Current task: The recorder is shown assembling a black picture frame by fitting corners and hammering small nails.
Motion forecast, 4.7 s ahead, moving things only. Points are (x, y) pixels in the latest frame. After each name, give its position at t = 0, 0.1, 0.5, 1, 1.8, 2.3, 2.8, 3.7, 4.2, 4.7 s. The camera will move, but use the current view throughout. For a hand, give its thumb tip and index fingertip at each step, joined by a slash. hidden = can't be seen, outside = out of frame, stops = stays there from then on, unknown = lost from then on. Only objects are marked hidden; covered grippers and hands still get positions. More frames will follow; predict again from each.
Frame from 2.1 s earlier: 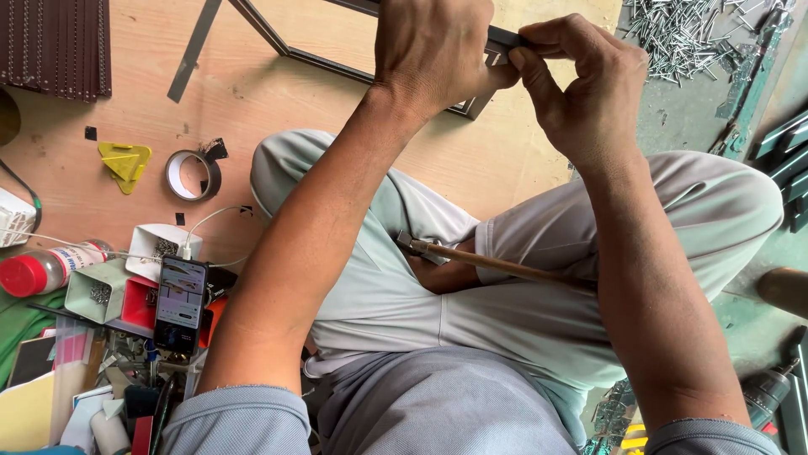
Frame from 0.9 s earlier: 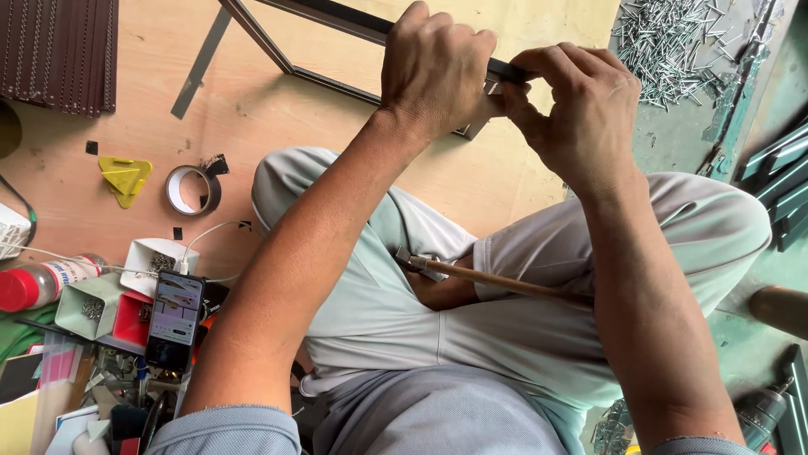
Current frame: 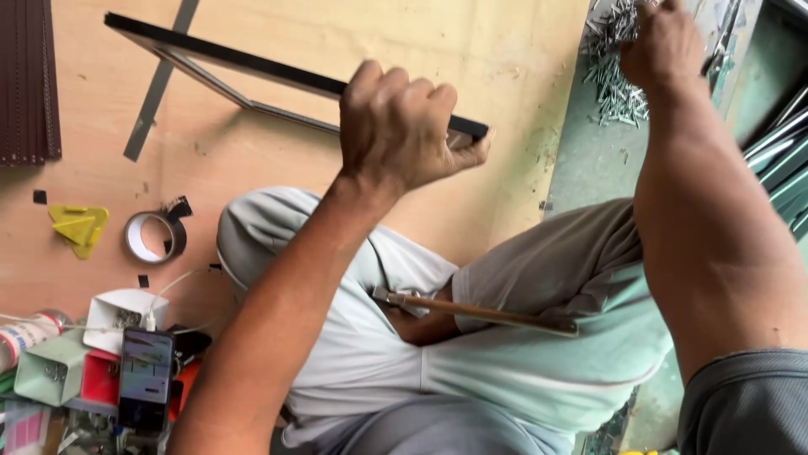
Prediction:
black picture frame: (316, 101) (315, 87) (312, 97) (315, 98) (312, 101) (309, 104) (309, 106) (312, 110) (312, 107) (346, 125)
wooden-handled hammer: (467, 311) (467, 311) (467, 311) (467, 311) (467, 311) (467, 311) (467, 311) (458, 308) (580, 161) hidden
small silver nail: hidden hidden (649, 44) (606, 63) (464, 126) (463, 129) (462, 133) (477, 110) (480, 110) hidden
left hand: (501, 124)/(426, 122) (499, 123)/(426, 122) (484, 122)/(424, 120) (489, 125)/(430, 115) (478, 113)/(431, 107) (478, 117)/(428, 110) (480, 127)/(421, 118) (481, 125)/(426, 114) (484, 125)/(423, 121) (476, 125)/(423, 125)
right hand: (635, 38)/(648, 7) (631, 43)/(638, 13) (635, 51)/(647, 45) unknown

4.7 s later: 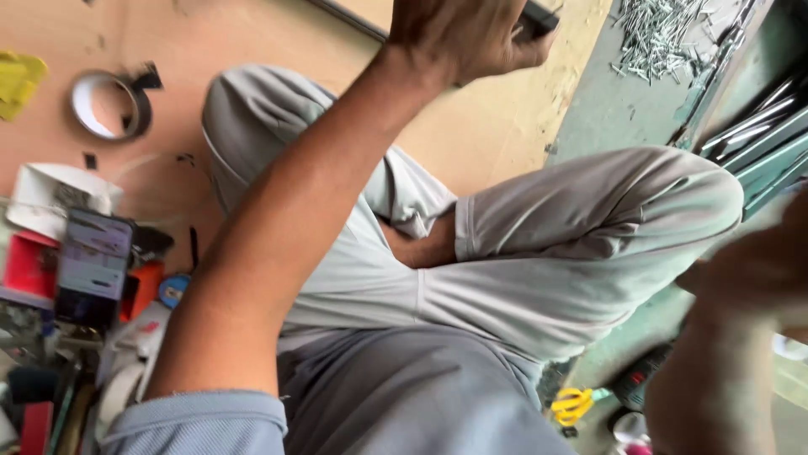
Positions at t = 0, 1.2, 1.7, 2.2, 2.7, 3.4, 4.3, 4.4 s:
black picture frame: (398, 6) outside outside outside outside outside outside outside
wooden-handled hammer: hidden (645, 75) (457, 246) (468, 252) stops
small silver nail: hidden hidden hidden outside (572, 1) outside (556, 19) (556, 18)
left hand: (543, 35)/(487, 24) (554, 21)/(512, 5) unknown
right hand: (703, 144)/(683, 108) (676, 127)/(672, 75) (479, 269)/(468, 226) unknown

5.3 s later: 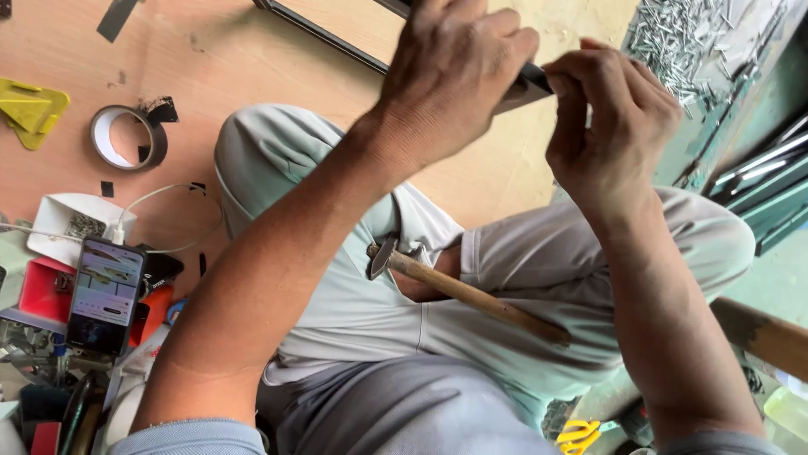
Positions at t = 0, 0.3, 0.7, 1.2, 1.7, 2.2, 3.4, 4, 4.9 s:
black picture frame: (385, 28) (384, 35) (384, 37) (380, 36) (376, 42) (382, 39) hidden outside (403, 4)
wooden-handled hammer: (462, 292) (462, 292) (462, 292) (677, 197) (624, 134) hidden (481, 300) stops
left hand: (511, 55)/(520, 49) (511, 117)/(506, 50) (517, 127)/(491, 57) (553, 119)/(479, 64) (556, 95)/(477, 79) (554, 87)/(493, 63) unknown
right hand: (564, 65)/(561, 82) (560, 73)/(564, 86) (509, 255)/(521, 212) (654, 286)/(650, 268) (656, 209)/(668, 164) (624, 214)/(634, 176) (526, 287)/(537, 246) (621, 79)/(623, 58) (573, 58)/(577, 38)

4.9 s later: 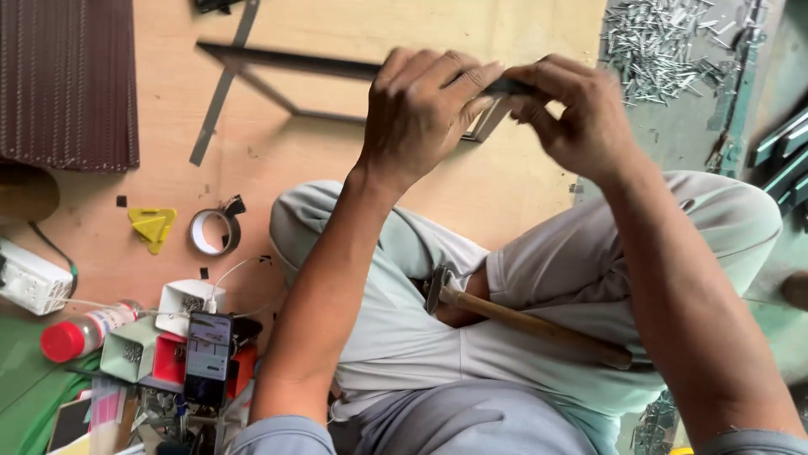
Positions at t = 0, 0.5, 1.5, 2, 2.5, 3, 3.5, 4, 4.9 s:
black picture frame: (360, 94) (371, 100) (366, 100) (358, 100) (356, 98) (353, 101) (354, 114) (371, 114) (326, 115)
left hand: (487, 104)/(495, 64) (500, 102)/(504, 74) (497, 106)/(494, 68) (522, 88)/(464, 82) (521, 95)/(460, 95) (520, 96)/(462, 98) (538, 107)/(485, 90) (543, 120)/(483, 115) (487, 116)/(435, 119)
right hand: (511, 95)/(511, 78) (538, 72)/(493, 94) (521, 73)/(494, 66) (512, 72)/(500, 52) (524, 93)/(528, 83) outside (637, 64)/(662, 51) (702, 51)/(704, 53) (570, 92)/(564, 90)

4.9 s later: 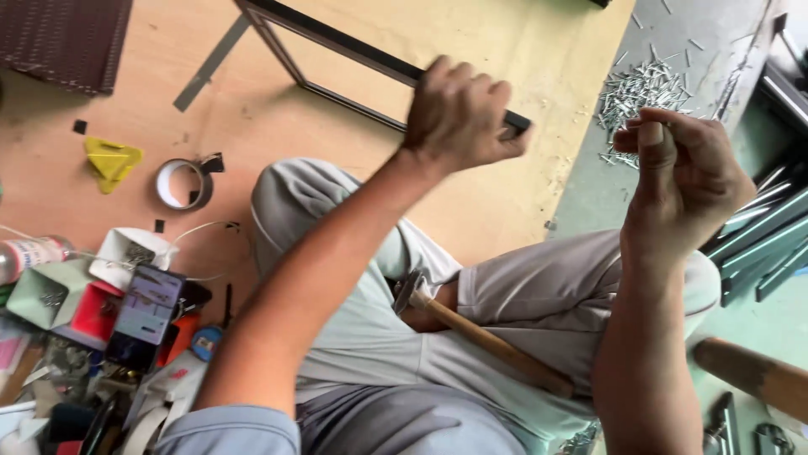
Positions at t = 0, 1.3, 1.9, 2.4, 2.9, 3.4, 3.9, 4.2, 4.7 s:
black picture frame: (379, 82) (392, 82) (398, 72) (386, 73) (388, 67) (385, 72) (388, 75) (386, 71) (402, 62)
small silver nail: (634, 121) (540, 116) (539, 112) (538, 109) (540, 108) hidden hidden hidden (553, 98)
left hand: (540, 124)/(484, 114) (550, 115)/(494, 112) (557, 108)/(496, 97) (551, 127)/(486, 104) (558, 118)/(487, 98) (539, 106)/(488, 100) (538, 105)/(488, 101) (548, 102)/(491, 95) (560, 121)/(499, 88)
right hand: (646, 120)/(637, 117) (550, 112)/(552, 110) (550, 99)/(549, 104) (522, 125)/(540, 74) (524, 120)/(549, 77) (540, 104)/(542, 103) (541, 95)/(540, 100) (548, 94)/(543, 102) (541, 112)/(563, 50)

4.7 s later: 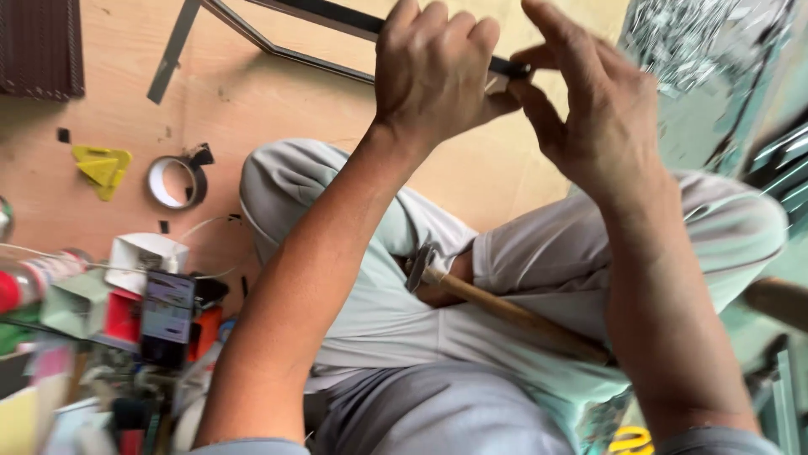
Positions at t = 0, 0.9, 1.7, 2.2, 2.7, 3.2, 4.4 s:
black picture frame: (353, 45) (344, 57) (354, 47) (355, 55) (362, 54) (353, 62) (362, 56)
wooden-handled hammer: (505, 311) (505, 311) (505, 311) (505, 311) (505, 311) (490, 305) hidden
small silver nail: (526, 68) hidden hidden hidden (517, 60) (522, 49) hidden
left hand: (543, 90)/(469, 59) (532, 65)/(460, 64) (522, 63)/(475, 41) (536, 70)/(472, 39) (538, 78)/(481, 29) (528, 58)/(479, 50) (531, 67)/(478, 53)
right hand: (516, 85)/(529, 11) (518, 64)/(523, 68) (530, 57)/(522, 68) (519, 80)/(520, 34) (530, 95)/(563, 27) (496, 319)/(491, 290) (738, 195)/(738, 160)

